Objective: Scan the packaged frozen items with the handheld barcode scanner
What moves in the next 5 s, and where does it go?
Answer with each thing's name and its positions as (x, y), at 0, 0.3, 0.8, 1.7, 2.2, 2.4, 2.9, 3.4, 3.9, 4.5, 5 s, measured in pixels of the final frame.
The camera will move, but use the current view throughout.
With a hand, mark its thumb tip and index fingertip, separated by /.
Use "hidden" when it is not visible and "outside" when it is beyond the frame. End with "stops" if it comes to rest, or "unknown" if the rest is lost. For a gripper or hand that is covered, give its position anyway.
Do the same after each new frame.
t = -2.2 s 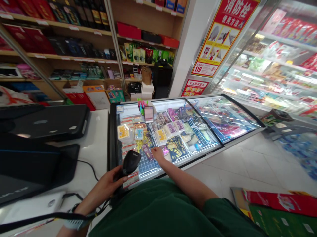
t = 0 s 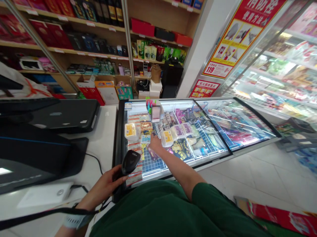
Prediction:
black handheld barcode scanner: (130, 162) (131, 163) (133, 165) (132, 164) (145, 159) (149, 159) (149, 160) (149, 160) (147, 159) (145, 161) (130, 160)
clear box with blue label: (146, 140) (146, 141) (144, 144) (149, 141) (158, 135) (160, 135) (160, 136) (160, 135) (168, 133) (168, 136) (168, 136)
left hand: (129, 176)/(131, 166) (129, 177)/(132, 168) (131, 180)/(133, 170) (131, 180)/(132, 169) (143, 175)/(145, 162) (146, 175)/(149, 161) (146, 177)/(150, 163) (146, 176)/(148, 164) (145, 176)/(147, 164) (145, 177)/(146, 166) (131, 175)/(133, 166)
right hand: (150, 144)/(151, 135) (149, 148)/(152, 139) (140, 151)/(151, 143) (151, 148)/(155, 140) (162, 143)/(167, 133) (164, 143)/(169, 134) (164, 143)/(169, 134) (165, 143)/(169, 135) (168, 141)/(177, 135) (169, 142)/(177, 139) (156, 140)/(158, 138)

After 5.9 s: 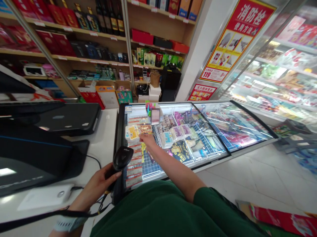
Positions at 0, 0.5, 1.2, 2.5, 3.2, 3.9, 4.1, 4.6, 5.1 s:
black handheld barcode scanner: (122, 158) (143, 155) (154, 157) (151, 159) (145, 157) (120, 158) (119, 159) (123, 157) (146, 156)
clear box with yellow label: (132, 133) (156, 134) (164, 136) (169, 137) stops
clear box with blue label: hidden (131, 132) (131, 132) (131, 132) (131, 132) (131, 132) (130, 131) (137, 132) (157, 133)
left hand: (123, 173)/(125, 165) (142, 169)/(144, 159) (151, 172)/(154, 161) (150, 173)/(152, 163) (145, 172)/(146, 163) (119, 172)/(122, 164) (118, 173)/(121, 164) (123, 170)/(126, 163) (144, 171)/(146, 160)
right hand: (139, 135)/(140, 138) (164, 137)/(164, 138) (173, 138)/(172, 139) (175, 140)/(175, 143) (169, 149)/(168, 152) (133, 135)/(138, 139) (131, 135)/(136, 139) (143, 134)/(143, 135) (165, 135)/(164, 135)

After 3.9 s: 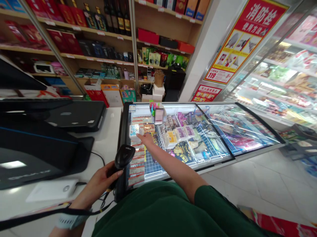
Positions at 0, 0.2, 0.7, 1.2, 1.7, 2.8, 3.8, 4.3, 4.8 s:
black handheld barcode scanner: (124, 157) (123, 157) (128, 155) (150, 155) (159, 158) (159, 157) (153, 158) (143, 157) (122, 159)
clear box with blue label: (134, 130) (134, 130) (141, 131) (160, 133) (166, 137) (168, 137) (184, 132) (190, 130) (190, 130)
left hand: (124, 171)/(127, 163) (123, 171)/(126, 163) (128, 169)/(131, 162) (148, 171)/(150, 160) (157, 173)/(158, 164) (157, 172)/(159, 162) (151, 172)/(154, 162) (143, 171)/(145, 160) (122, 174)/(125, 164)
right hand: (137, 134)/(141, 139) (135, 134)/(140, 138) (147, 133)/(146, 134) (169, 136)/(168, 136) (176, 140)/(175, 140) (177, 140)/(176, 141) unknown

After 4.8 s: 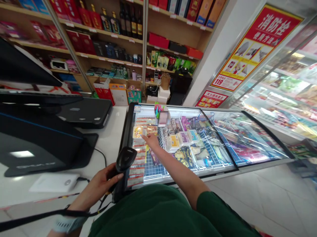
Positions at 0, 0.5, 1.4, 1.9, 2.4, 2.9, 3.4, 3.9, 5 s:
black handheld barcode scanner: (125, 159) (119, 160) (152, 158) (159, 161) (159, 160) (151, 160) (146, 160) (132, 161) (122, 161)
clear box with yellow label: (138, 132) (138, 133) (165, 139) (165, 144) (166, 144) (186, 137) stops
left hand: (124, 174)/(127, 165) (117, 175)/(120, 167) (149, 174)/(153, 162) (157, 179)/(159, 166) (157, 177)/(160, 164) (148, 175)/(151, 165) (145, 175)/(147, 166) (131, 175)/(133, 166) (121, 175)/(125, 170)
right hand: (142, 136)/(146, 136) (132, 137)/(143, 128) (176, 142)/(167, 143) (177, 147)/(169, 148) (177, 146)/(169, 148) (186, 142)/(191, 140) (185, 143)/(190, 140) (168, 144)/(170, 140) (135, 138)/(143, 132)

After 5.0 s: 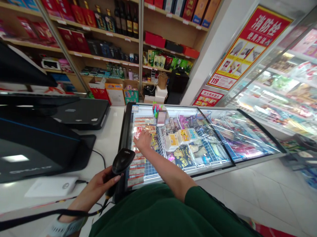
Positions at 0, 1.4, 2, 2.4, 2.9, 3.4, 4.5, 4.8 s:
black handheld barcode scanner: (123, 161) (159, 160) (159, 159) (153, 160) (151, 161) (142, 160) (113, 163) (117, 162)
clear box with red label: (138, 133) (164, 145) (164, 144) (177, 141) stops
left hand: (122, 175)/(126, 171) (159, 176)/(160, 166) (159, 175)/(161, 165) (153, 175)/(155, 165) (151, 175)/(153, 164) (141, 173)/(144, 165) (114, 175)/(116, 171) (117, 174)/(119, 169)
right hand: (135, 138)/(142, 132) (174, 146)/(167, 148) (174, 146)/(167, 148) (176, 146)/(180, 142) (174, 145)/(180, 142) (169, 145)/(173, 140) (135, 139)/(145, 136) (142, 138)/(143, 138)

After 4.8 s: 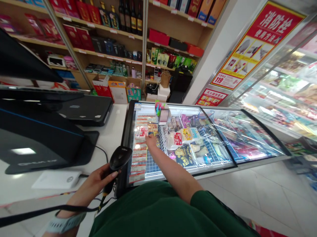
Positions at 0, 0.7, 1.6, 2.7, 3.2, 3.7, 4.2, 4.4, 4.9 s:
black handheld barcode scanner: (120, 159) (149, 157) (154, 157) (147, 157) (133, 157) (125, 158) (128, 156) (135, 155) (153, 155)
clear box with pinkish-red label: (142, 132) (160, 135) (170, 137) (178, 137) stops
clear box with purple label: hidden (142, 133) (142, 133) (142, 133) (142, 133) (141, 131) (146, 133) (152, 135) (163, 137)
left hand: (120, 170)/(122, 165) (149, 172)/(151, 163) (152, 171)/(154, 161) (147, 170)/(149, 163) (133, 171)/(135, 165) (125, 170)/(128, 164) (127, 168)/(130, 164) (134, 169)/(137, 162) (153, 170)/(155, 161)
right hand: (144, 136)/(145, 136) (167, 138)/(166, 137) (177, 142)/(176, 141) (175, 152)/(173, 156) (149, 144)/(151, 147) (140, 136)/(144, 138) (150, 135)/(149, 137) (157, 136)/(157, 136) (171, 140)/(171, 139)

